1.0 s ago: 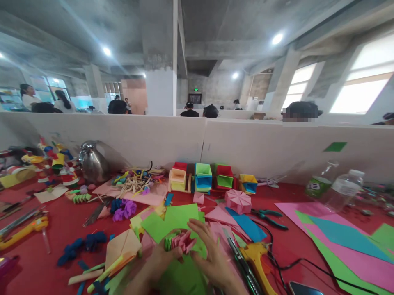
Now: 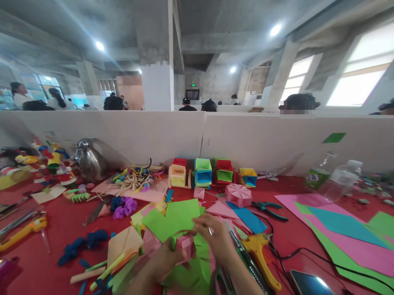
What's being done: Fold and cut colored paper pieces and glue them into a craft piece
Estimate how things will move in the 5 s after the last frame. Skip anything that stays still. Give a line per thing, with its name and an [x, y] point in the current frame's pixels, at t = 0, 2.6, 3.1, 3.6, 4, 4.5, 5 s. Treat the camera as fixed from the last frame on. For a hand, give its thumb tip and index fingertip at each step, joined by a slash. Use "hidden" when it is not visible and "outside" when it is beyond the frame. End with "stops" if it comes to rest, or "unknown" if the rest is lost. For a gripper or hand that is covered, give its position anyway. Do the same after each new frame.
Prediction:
bunch of folded pink and green paper pieces: [183, 247] [182, 241] [177, 234] [181, 236] [182, 238] [182, 247] [187, 248]
folded pink paper piece: [199, 193] hidden [191, 235] hidden hidden hidden hidden
left hand: [192, 247]/[192, 238] [190, 237]/[191, 237] [174, 226]/[184, 224] [190, 241]/[190, 233] [189, 252]/[187, 222] [180, 231]/[193, 239] [185, 252]/[194, 235]
right hand: [195, 220]/[192, 219] [197, 192]/[197, 189] [194, 229]/[193, 225] [190, 235]/[182, 231] [189, 244]/[181, 238] [184, 273]/[172, 224] [193, 248]/[188, 236]

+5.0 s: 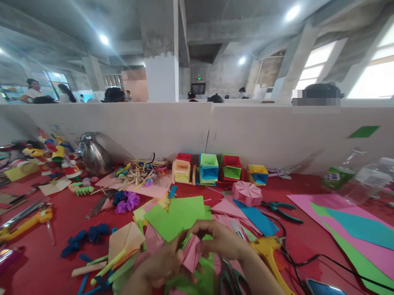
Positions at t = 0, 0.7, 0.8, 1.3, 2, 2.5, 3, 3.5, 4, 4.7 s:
bunch of folded pink and green paper pieces: [191, 252] [204, 249] [206, 250] [201, 244] [202, 245] [203, 247] [205, 247] [203, 243] [204, 244] [202, 240]
left hand: [189, 257]/[198, 237] [193, 257]/[196, 249] [193, 245]/[196, 252] [190, 244]/[194, 245] [189, 245]/[197, 246] [199, 263]/[196, 244] [197, 259]/[198, 247] [197, 259]/[197, 239] [200, 260]/[199, 244] [197, 246]/[198, 242]
right hand: [197, 252]/[192, 239] [214, 249]/[206, 234] [215, 248]/[205, 234] [209, 245]/[202, 229] [211, 246]/[203, 230] [213, 248]/[205, 233] [214, 247]/[206, 233] [211, 245]/[204, 230] [211, 245]/[204, 229] [208, 247]/[203, 230]

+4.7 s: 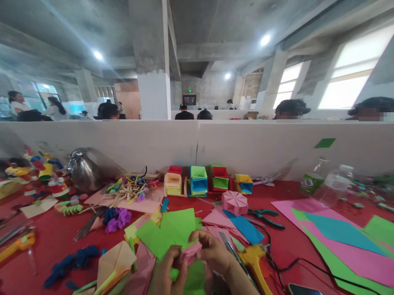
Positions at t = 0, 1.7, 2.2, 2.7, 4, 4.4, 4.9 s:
bunch of folded pink and green paper pieces: [190, 252] [182, 204] stops
creased green paper sheet: [179, 229] [177, 236] [175, 231] [167, 224] outside outside outside
left hand: [186, 259]/[187, 255] [177, 262]/[181, 251] [173, 265]/[176, 236] [164, 243]/[166, 234] outside outside outside
right hand: [195, 259]/[192, 242] [192, 219]/[192, 216] [185, 219]/[185, 216] outside/[204, 280] outside outside outside

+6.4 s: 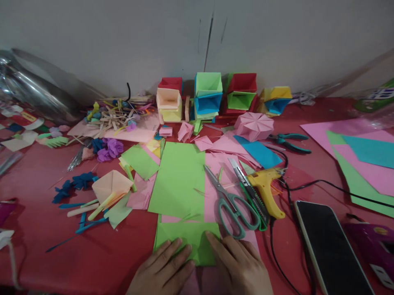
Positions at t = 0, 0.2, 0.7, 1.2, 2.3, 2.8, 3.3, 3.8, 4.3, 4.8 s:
left hand: [185, 276]/[194, 264] [184, 277]/[194, 265] [183, 277]/[193, 263] [183, 278]/[197, 266] outside/[186, 264] outside outside [116, 237]/[103, 267] [149, 222]/[156, 243] [159, 200]/[165, 219]
right hand: [221, 255]/[207, 235] [223, 252]/[208, 234] [228, 247]/[208, 233] [226, 249]/[210, 234] [232, 280]/[220, 271] [228, 278]/[217, 267] [226, 280]/[216, 267] [224, 277]/[216, 263] [222, 278]/[214, 268] [200, 274]/[194, 267]

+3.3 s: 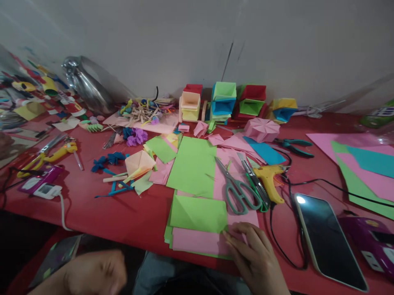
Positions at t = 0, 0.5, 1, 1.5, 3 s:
creased green paper sheet: [199, 214] [199, 214] [198, 216] [197, 216] [206, 180]
left hand: [130, 268]/[109, 283] [152, 188]/[142, 207] [177, 181]/[182, 195] [185, 168]/[189, 181] [196, 175]/[200, 175]
right hand: [232, 242]/[223, 234] [230, 242]/[223, 232] [229, 235]/[222, 235] [211, 230]/[206, 227] [224, 179]/[224, 176]

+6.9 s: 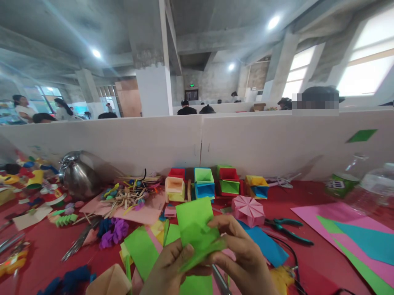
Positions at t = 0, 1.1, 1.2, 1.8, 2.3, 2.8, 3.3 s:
creased green paper sheet: [199, 232] [202, 230] [203, 230] [199, 227] [204, 235] [206, 260] [195, 247]
left hand: [195, 244]/[201, 241] [198, 243]/[200, 230] [190, 239]/[199, 230] [201, 243]/[201, 240] [205, 250]/[208, 242] [192, 241]/[195, 244] [188, 247]/[192, 235]
right hand: [209, 252]/[208, 255] [207, 244]/[208, 248] [206, 239]/[207, 240] [209, 235]/[218, 246] [208, 237]/[206, 225] [214, 248]/[206, 247] [214, 244]/[200, 236]

